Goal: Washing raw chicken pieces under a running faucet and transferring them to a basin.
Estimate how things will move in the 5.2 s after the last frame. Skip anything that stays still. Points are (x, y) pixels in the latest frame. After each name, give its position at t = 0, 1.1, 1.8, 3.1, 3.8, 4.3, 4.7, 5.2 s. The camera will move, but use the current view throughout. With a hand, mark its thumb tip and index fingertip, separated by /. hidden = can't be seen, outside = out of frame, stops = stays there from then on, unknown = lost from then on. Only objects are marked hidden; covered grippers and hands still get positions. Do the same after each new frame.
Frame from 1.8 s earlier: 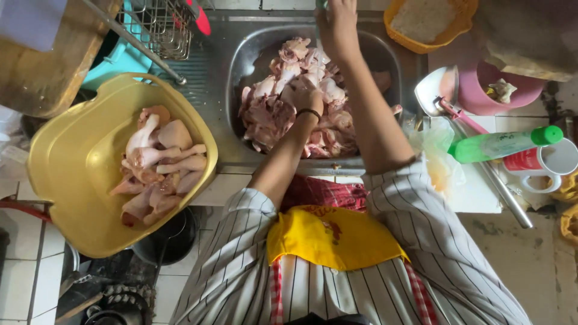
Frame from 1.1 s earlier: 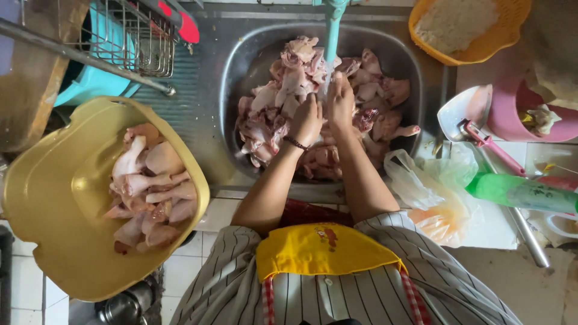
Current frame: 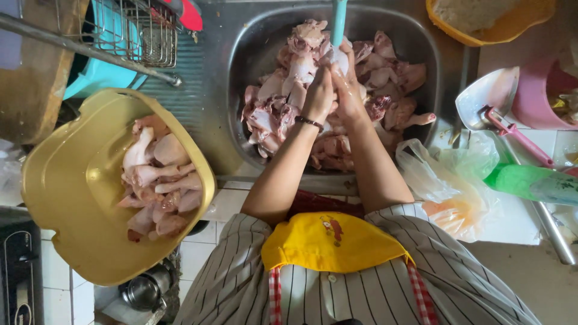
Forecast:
raw chicken drumstick: (336, 63) (327, 96) (301, 64) (128, 202) stops
raw chicken thigh: hidden hidden (353, 84) (323, 61) (333, 76) (334, 80) (332, 80) (337, 75)
left hand: (325, 65)/(332, 61) (318, 66)/(334, 70) (314, 62)/(306, 50) (191, 72)/(147, 63) (319, 62)/(329, 58) (316, 62)/(323, 54) (319, 62)/(326, 55) (324, 67)/(319, 51)
right hand: (339, 64)/(335, 49) (324, 70)/(327, 80) (322, 75)/(311, 78) (321, 73)/(322, 55) (354, 52)/(338, 65) (352, 55)/(341, 64) (350, 58)/(339, 61) (358, 53)/(347, 58)

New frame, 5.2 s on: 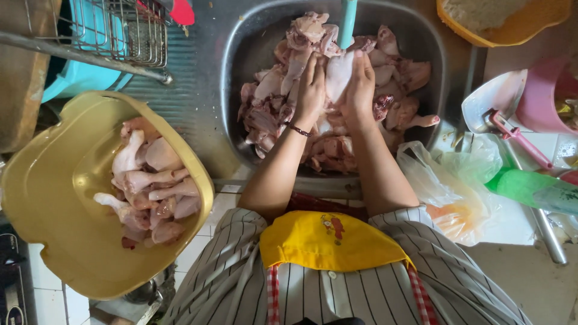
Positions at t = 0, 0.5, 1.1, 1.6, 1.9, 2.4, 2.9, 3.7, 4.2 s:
raw chicken thigh: (338, 76) (334, 73) (326, 73) (314, 62) (324, 76) (334, 82) (325, 77) (329, 80) (324, 92)
left hand: (324, 67)/(320, 50) (325, 67)/(324, 54) (310, 60)/(320, 54) (321, 77)/(324, 67) (329, 99)/(318, 46) (327, 101)/(338, 83) (314, 73)/(331, 73) (318, 74)/(319, 85) (306, 55)/(338, 70)
right hand: (359, 54)/(348, 58) (330, 65)/(345, 59) (344, 59)/(335, 57) (345, 56)/(347, 54) (325, 68)/(331, 71) (338, 59)/(343, 66) (337, 58)/(342, 68) (335, 61)/(342, 65) (326, 78)/(330, 74)

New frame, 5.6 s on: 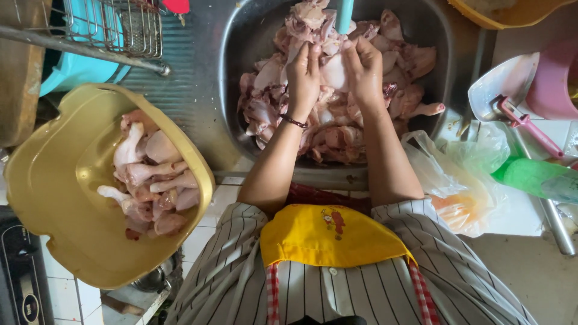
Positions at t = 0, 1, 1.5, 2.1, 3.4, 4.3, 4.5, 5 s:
raw chicken thigh: (333, 70) (338, 78) (338, 67) (322, 60) (316, 57) (324, 58) (323, 62) (324, 54)
left hand: (320, 49)/(320, 46) (324, 55)/(334, 47) (320, 48)/(333, 46) (304, 46)/(316, 38) (307, 44)/(314, 34) (309, 49)/(319, 40) (302, 48)/(310, 51) (303, 48)/(309, 35)
right hand: (345, 44)/(344, 58) (354, 39)/(347, 52) (361, 42)/(350, 41) (326, 55)/(331, 51) (327, 51)/(335, 56) (335, 43)/(341, 52) (332, 52)/(339, 53) (319, 65)/(329, 55)

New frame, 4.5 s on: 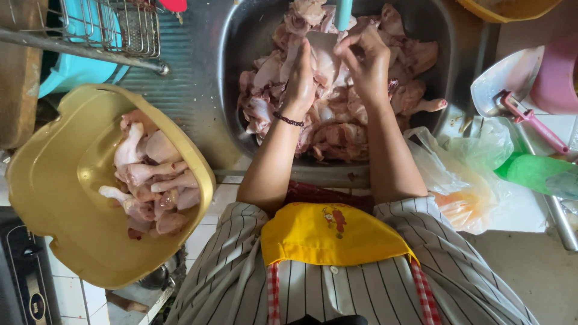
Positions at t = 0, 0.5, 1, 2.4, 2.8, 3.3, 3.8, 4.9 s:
raw chicken thigh: (323, 58) (325, 50) (325, 55) (333, 64) (335, 64) (341, 71) (329, 65) (334, 66)
left hand: (302, 44)/(310, 47) (303, 45)/(309, 31) (304, 44)/(309, 32) (315, 50)/(322, 37) (314, 45)/(324, 43) (327, 49)/(335, 42) (316, 48)/(320, 41) (340, 86)/(335, 51)
right hand: (332, 48)/(340, 49) (319, 61)/(330, 51) (324, 60)/(328, 61) (353, 42)/(347, 58) (353, 40)/(347, 55) (365, 35)/(352, 45) (345, 41)/(343, 54) (343, 46)/(341, 41)

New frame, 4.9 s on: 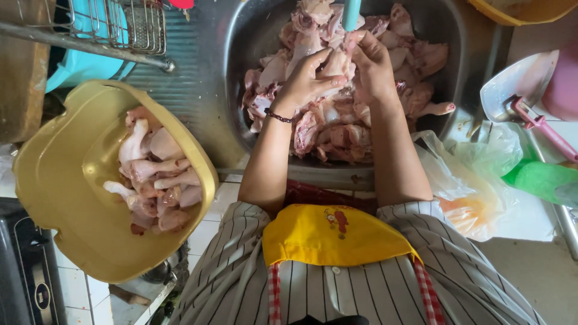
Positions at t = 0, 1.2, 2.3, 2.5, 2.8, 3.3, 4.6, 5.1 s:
raw chicken thigh: (339, 65) (335, 63) (331, 73) (331, 68) (331, 67) (342, 58) (329, 66) (326, 66)
left hand: (345, 85)/(340, 51) (335, 80)/(334, 52) (337, 66)/(341, 51) (337, 59)/(337, 50) (334, 54)/(334, 46) (342, 65)/(343, 32) (325, 45)/(328, 49) (328, 45)/(329, 49)
right hand: (348, 45)/(346, 40) (342, 44)/(348, 54) (344, 45)/(348, 45) (357, 34)/(359, 40) (357, 30)/(357, 41) (340, 44)/(340, 45) (345, 44)/(348, 42) (342, 40)/(347, 44)

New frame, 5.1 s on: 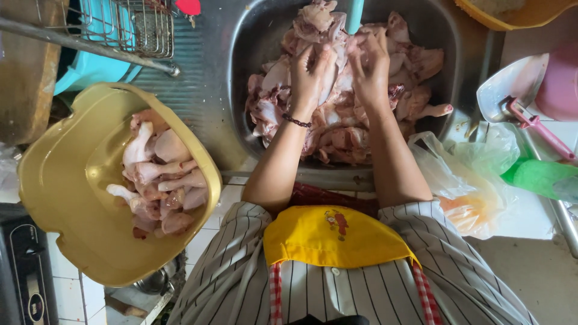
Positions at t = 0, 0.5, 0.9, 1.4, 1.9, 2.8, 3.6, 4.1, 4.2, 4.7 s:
raw chicken thigh: (329, 70) (334, 66) (334, 76) (337, 80) (350, 75) (347, 67) (340, 61) (332, 61) (332, 64) (330, 67)
left hand: (331, 50)/(332, 53) (334, 50)/(333, 52) (326, 51)/(334, 48) (324, 47)/(333, 44) (344, 55)/(341, 41) (342, 51)/(316, 36) (328, 49)/(339, 40) (310, 43)/(334, 44) (318, 44)/(341, 51) (325, 56)/(327, 45)
right hand: (345, 45)/(349, 48) (341, 49)/(346, 44) (338, 53)/(331, 48) (352, 47)/(340, 49) (367, 40)/(350, 40) (352, 49)/(344, 47) (341, 48)/(340, 55) (356, 37)/(348, 28) (339, 48)/(343, 30) (341, 49)/(342, 47)

